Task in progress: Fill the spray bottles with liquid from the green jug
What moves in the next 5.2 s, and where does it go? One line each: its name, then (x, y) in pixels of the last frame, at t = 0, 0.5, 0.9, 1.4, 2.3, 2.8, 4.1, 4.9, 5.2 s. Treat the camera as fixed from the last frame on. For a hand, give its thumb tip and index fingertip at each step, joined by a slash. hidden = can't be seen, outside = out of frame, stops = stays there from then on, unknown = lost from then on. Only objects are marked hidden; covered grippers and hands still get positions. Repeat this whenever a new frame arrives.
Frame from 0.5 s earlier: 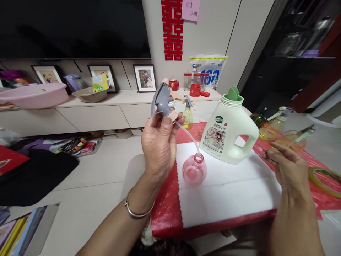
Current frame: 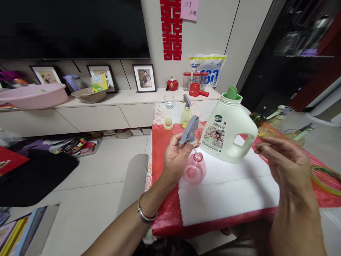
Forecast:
grey spray head with pink trigger: (190, 131) (200, 144) (202, 141) (199, 145) (200, 149) stops
left hand: (195, 143)/(190, 136) (201, 155)/(200, 146) (202, 152)/(200, 143) (200, 156)/(200, 149) (198, 159)/(203, 151) (201, 163)/(202, 150) (201, 161)/(199, 151) (199, 157)/(195, 144) (198, 157)/(198, 148)
right hand: (260, 148)/(261, 138) (207, 158)/(203, 150) (204, 157)/(200, 151) (203, 158)/(200, 152) (201, 160)/(200, 153) (198, 160)/(198, 154) (198, 160)/(194, 154) (188, 174)/(190, 156) (188, 174)/(189, 155)

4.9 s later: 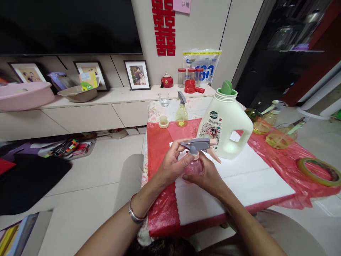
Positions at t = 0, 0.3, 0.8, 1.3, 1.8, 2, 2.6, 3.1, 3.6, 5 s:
left hand: (195, 155)/(191, 142) (194, 156)/(194, 146) (200, 158)/(195, 148) (198, 158)/(195, 149) (195, 157)/(197, 151) (198, 158)/(196, 150) (198, 157)/(197, 149) (199, 158)/(195, 150) (201, 160)/(195, 152) (194, 157)/(193, 147)
right hand: (184, 173)/(186, 155) (184, 173)/(185, 153) (185, 172)/(185, 155) (185, 173)/(187, 152) (184, 174)/(186, 149) (185, 173)/(187, 152) (185, 172)/(186, 151) (185, 172)/(185, 152) (184, 171)/(185, 152) (195, 158)/(190, 150)

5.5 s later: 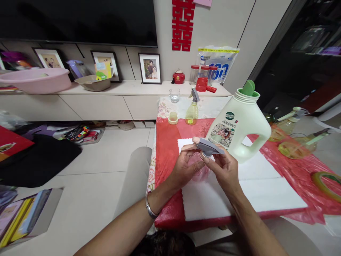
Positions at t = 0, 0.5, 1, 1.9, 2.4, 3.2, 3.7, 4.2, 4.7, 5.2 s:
pink translucent bottle: (199, 169) (198, 169) (194, 170) (227, 172) (318, 166) (319, 157) stops
grey spray head with pink trigger: (208, 147) (206, 149) (206, 147) (262, 144) outside outside stops
yellow ribbed bottle: (192, 113) (192, 113) (192, 113) (192, 113) (192, 113) (192, 113) (192, 113) (193, 111) (200, 144) (210, 172)
grey spray head with pale yellow trigger: (195, 95) (195, 95) (195, 95) (195, 95) (195, 95) (195, 95) (195, 95) (195, 95) (192, 106) (199, 124)
left hand: (205, 162)/(202, 146) (204, 164)/(199, 146) (193, 155)/(199, 149) (195, 153)/(196, 151) (200, 159)/(198, 153) (200, 159)/(197, 153) (192, 132)/(188, 122) (198, 117)/(193, 105) (210, 148)/(199, 130) (202, 139)/(215, 137)
right hand: (204, 159)/(205, 147) (203, 161)/(202, 149) (202, 159)/(201, 149) (250, 159)/(254, 151) outside outside (296, 140)/(304, 137) (290, 149)/(295, 147) (231, 170)/(226, 148) (229, 183)/(199, 155)

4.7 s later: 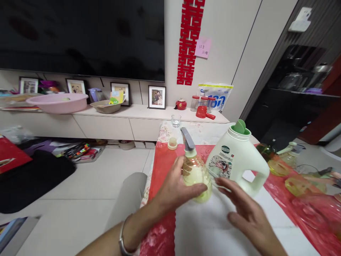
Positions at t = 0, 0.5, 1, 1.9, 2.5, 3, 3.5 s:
yellow ribbed bottle: (197, 178) (205, 217) (205, 210) (204, 201) (232, 204) (221, 190) (205, 184)
grey spray head with pale yellow trigger: (188, 140) (192, 161) (189, 172) (185, 150) (182, 151) (182, 158) (182, 158)
left hand: (206, 185)/(196, 162) (196, 177)/(210, 174) (199, 184)/(203, 178) (191, 161)/(189, 152) (188, 154)/(184, 156) (199, 170)/(199, 165) (211, 196)/(199, 172)
right hand: (230, 215)/(224, 184) (225, 236)/(194, 191) unknown

